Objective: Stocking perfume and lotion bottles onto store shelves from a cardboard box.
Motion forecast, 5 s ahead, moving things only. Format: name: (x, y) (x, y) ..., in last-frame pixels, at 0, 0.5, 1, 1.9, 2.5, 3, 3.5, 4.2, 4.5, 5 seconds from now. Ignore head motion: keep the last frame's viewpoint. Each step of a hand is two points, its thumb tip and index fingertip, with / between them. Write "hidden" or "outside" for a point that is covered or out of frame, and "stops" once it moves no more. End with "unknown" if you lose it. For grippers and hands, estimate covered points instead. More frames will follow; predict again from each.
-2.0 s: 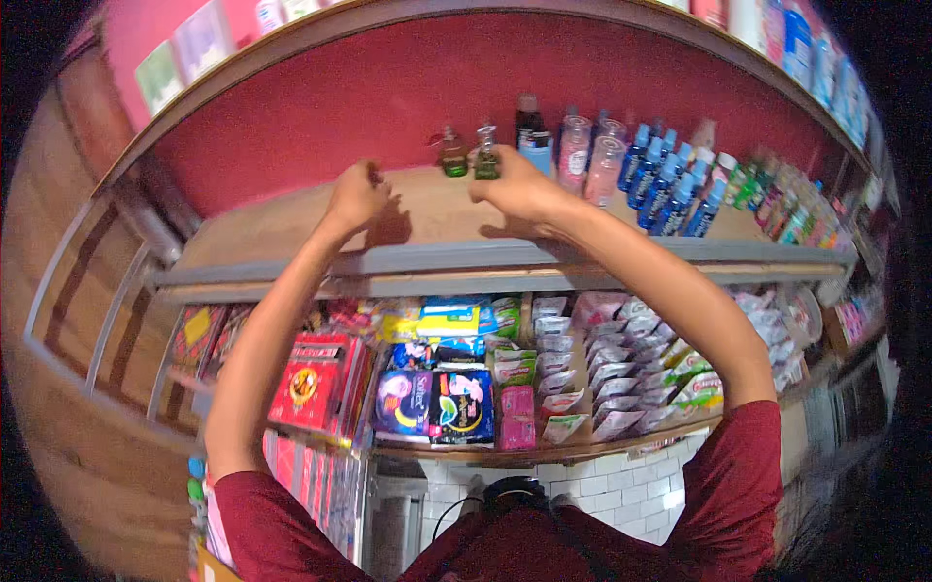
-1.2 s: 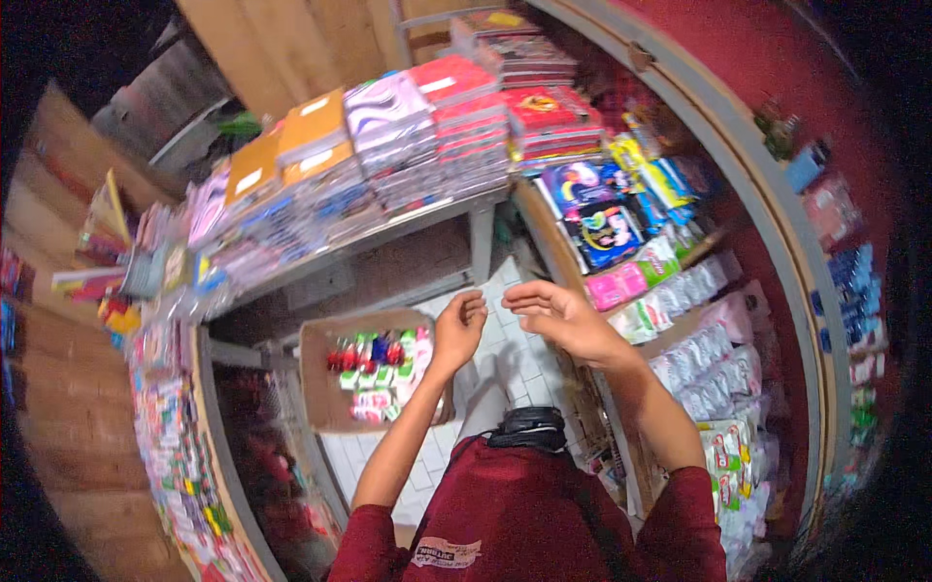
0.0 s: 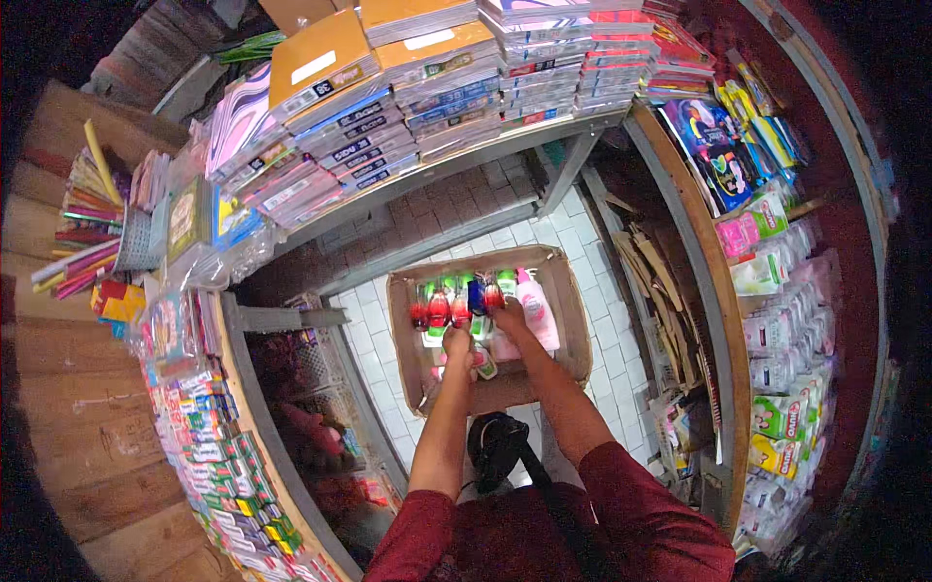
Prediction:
red perfume bottle with white tag: (460, 310) (461, 311) (467, 329) (847, 253) hidden hidden hidden hidden hidden hidden
red perfume bottle with white tag: (492, 295) (499, 299) (509, 309) (847, 269) hidden hidden hidden hidden hidden hidden
left hand: (463, 320)/(465, 324) (456, 315)/(467, 320) (458, 337)/(469, 336) (819, 262)/(810, 234) unknown
right hand: (491, 304)/(493, 301) (497, 306)/(499, 307) (505, 337)/(510, 329) (834, 288)/(829, 256) unknown

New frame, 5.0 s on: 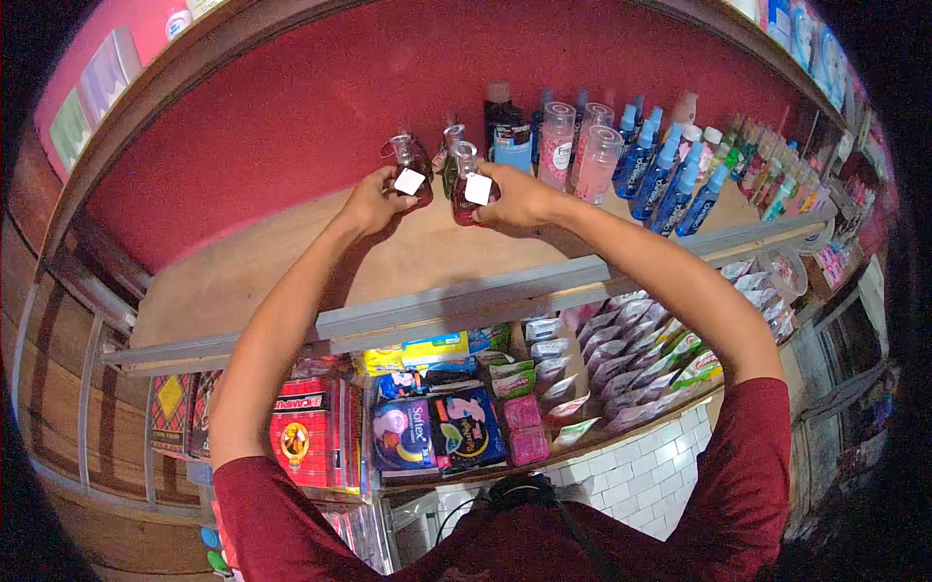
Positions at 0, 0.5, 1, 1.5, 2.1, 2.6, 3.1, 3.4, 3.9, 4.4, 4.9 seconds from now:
red perfume bottle with white tag: (409, 178) (418, 201) stops
red perfume bottle with clear cap: outside outside outside outside outside outside outside outside outside outside (601, 526)
square dark blue perfume bottle: outside outside outside outside outside outside outside outside outside outside (635, 465)
left hand: (415, 201)/(415, 177) (422, 223)/(423, 187) (419, 225)/(417, 192) (350, 228)/(321, 199) (520, 548)/(501, 552) outside outside outside outside outside (591, 536)/(585, 511)
right hand: (475, 219)/(473, 185) (475, 217)/(474, 185) (475, 219)/(473, 187) (528, 238)/(525, 202) (568, 530)/(547, 525) outside outside outside outside outside (644, 483)/(617, 464)

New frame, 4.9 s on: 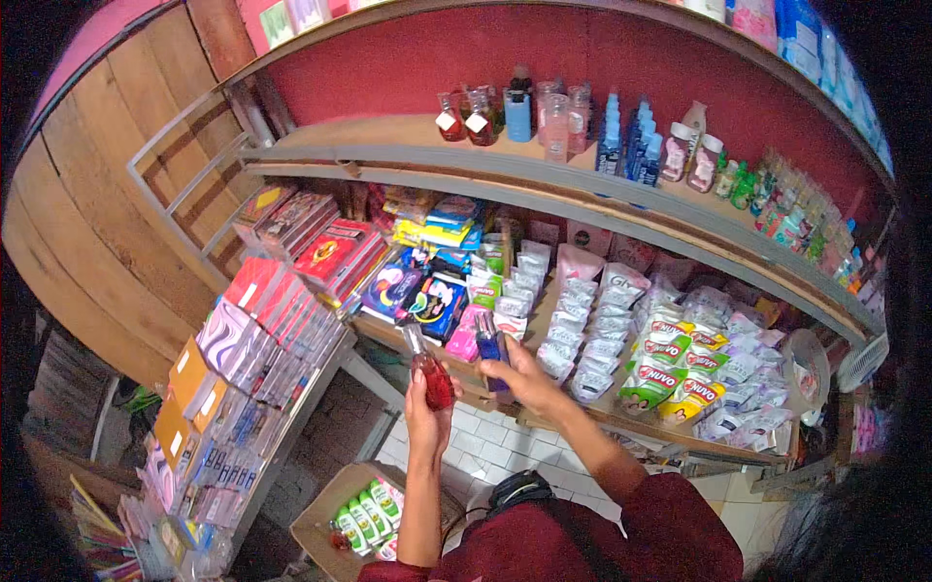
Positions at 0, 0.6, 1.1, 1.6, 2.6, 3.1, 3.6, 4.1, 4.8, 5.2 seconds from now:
red perfume bottle with clear cap: (433, 378) (409, 162) (395, 109) (404, 108) (422, 129) (448, 141) (451, 142) (451, 142) (432, 127) (432, 127)
square dark blue perfume bottle: (494, 356) (490, 166) (448, 68) (458, 88) (468, 72) (469, 77) (466, 103) (475, 135) (475, 139) (463, 141)
left hand: (417, 372)/(434, 360) (410, 160)/(421, 160) (396, 98)/(406, 99) (405, 98)/(412, 99) (429, 120)/(431, 115) (450, 143)/(456, 132) (448, 151)/(457, 137) (445, 154)/(453, 145) (389, 145)/(389, 137) (382, 287)/(381, 280)
right hand: (482, 364)/(481, 344) (501, 145)/(484, 154) (439, 55)/(451, 62) (455, 83)/(475, 82) (472, 69)/(496, 62) (475, 73)/(484, 60) (474, 98)/(482, 85) (488, 133)/(491, 120) (483, 141)/(491, 126) (445, 155)/(448, 142)

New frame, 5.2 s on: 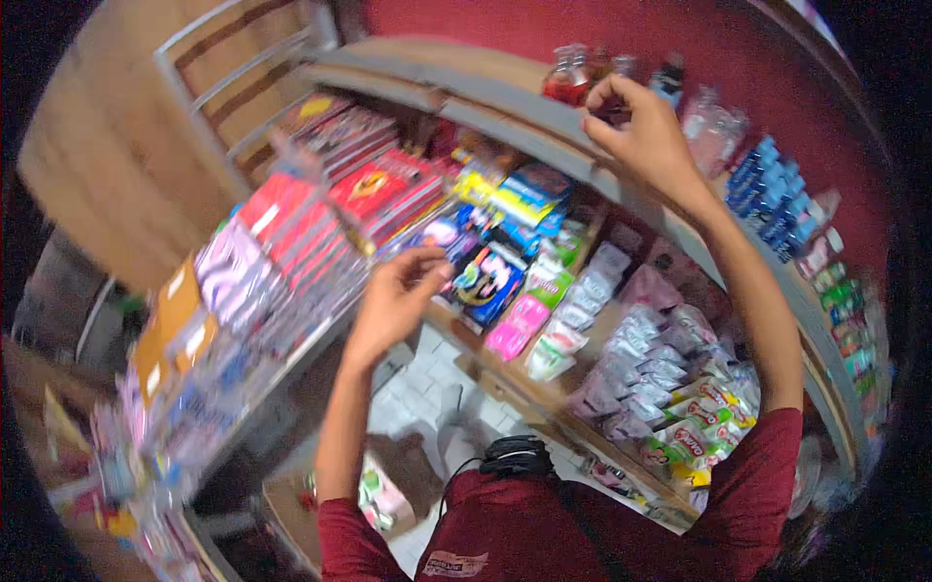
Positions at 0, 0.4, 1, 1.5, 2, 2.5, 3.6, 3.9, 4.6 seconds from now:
red perfume bottle with clear cap: hidden (305, 501) (305, 501) (303, 494) (305, 495) (306, 495) (314, 494) (327, 491) (483, 436)
left hand: (447, 270)/(445, 257) (388, 433)/(379, 426) (319, 498)/(306, 495) (331, 499)/(309, 489) (322, 500)/(315, 493) (323, 499)/(315, 494) (330, 493)/(317, 485) (341, 487)/(332, 476) (481, 436)/(454, 400)
right hand: (590, 125)/(597, 109) (388, 408)/(387, 398) (364, 504)/(365, 504) (352, 506)/(354, 505) (355, 504)/(356, 504) (358, 504)/(361, 505) (351, 503)/(353, 503) (332, 483)/(337, 475) (482, 395)/(460, 379)

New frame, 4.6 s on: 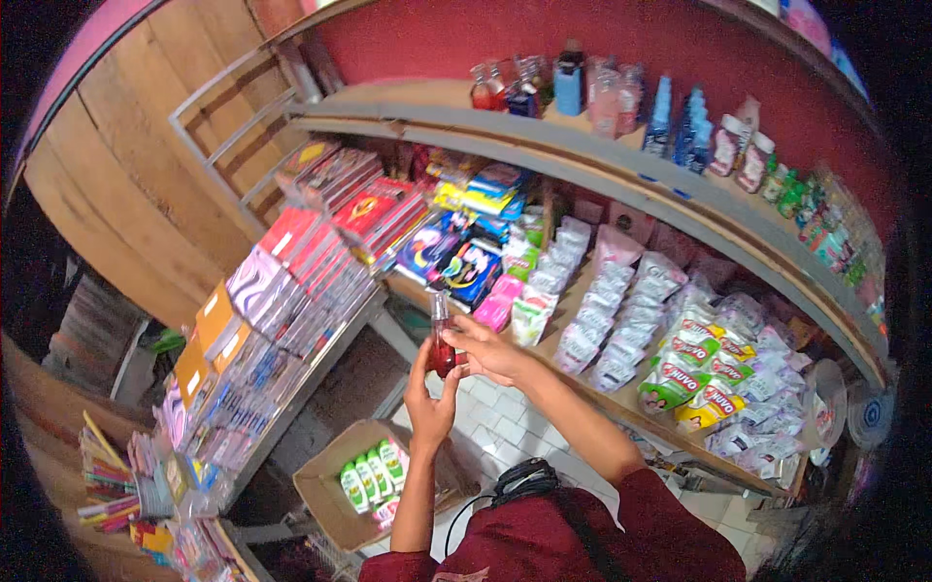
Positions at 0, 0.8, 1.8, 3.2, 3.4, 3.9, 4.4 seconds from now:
red perfume bottle with clear cap: (482, 92) (482, 92) (485, 98) (495, 104) stops
red perfume bottle with clear cap: (441, 346) (446, 168) (516, 51) (532, 71) (532, 70) hidden hidden
left hand: (457, 369)/(431, 341) (430, 186)/(439, 172) (483, 104)/(488, 85) (490, 112)/(495, 103) (492, 114)/(498, 105) stops
right hand: (450, 331)/(436, 327) (442, 152)/(446, 144) (513, 42)/(539, 43) (529, 78)/(534, 74) (531, 79)/(533, 73) (528, 64)/(538, 60) (532, 122)/(549, 111)

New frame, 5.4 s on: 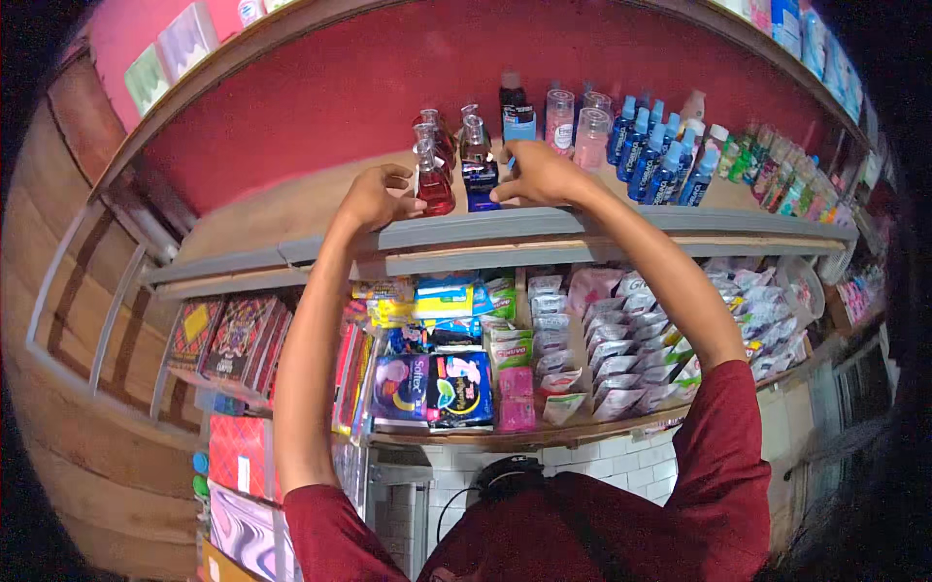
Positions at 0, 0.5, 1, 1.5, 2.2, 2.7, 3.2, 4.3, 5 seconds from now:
pink pump lotion bottle: hidden hidden (506, 572) (506, 572) (506, 572) (506, 572) (499, 564) (503, 550) (514, 539)
green and white lotion bottle: hidden hidden (489, 579) (489, 579) (489, 579) (489, 579) (489, 579) outside outside
left hand: (421, 209)/(407, 179) (434, 236)/(413, 214) (485, 513)/(469, 512) outside outside outside outside outside outside
right hand: (497, 196)/(508, 163) (532, 234)/(527, 210) (475, 505)/(468, 499) outside outside (525, 580)/(519, 572) (512, 566)/(500, 547) (516, 572)/(499, 555) (494, 579)/(489, 571)

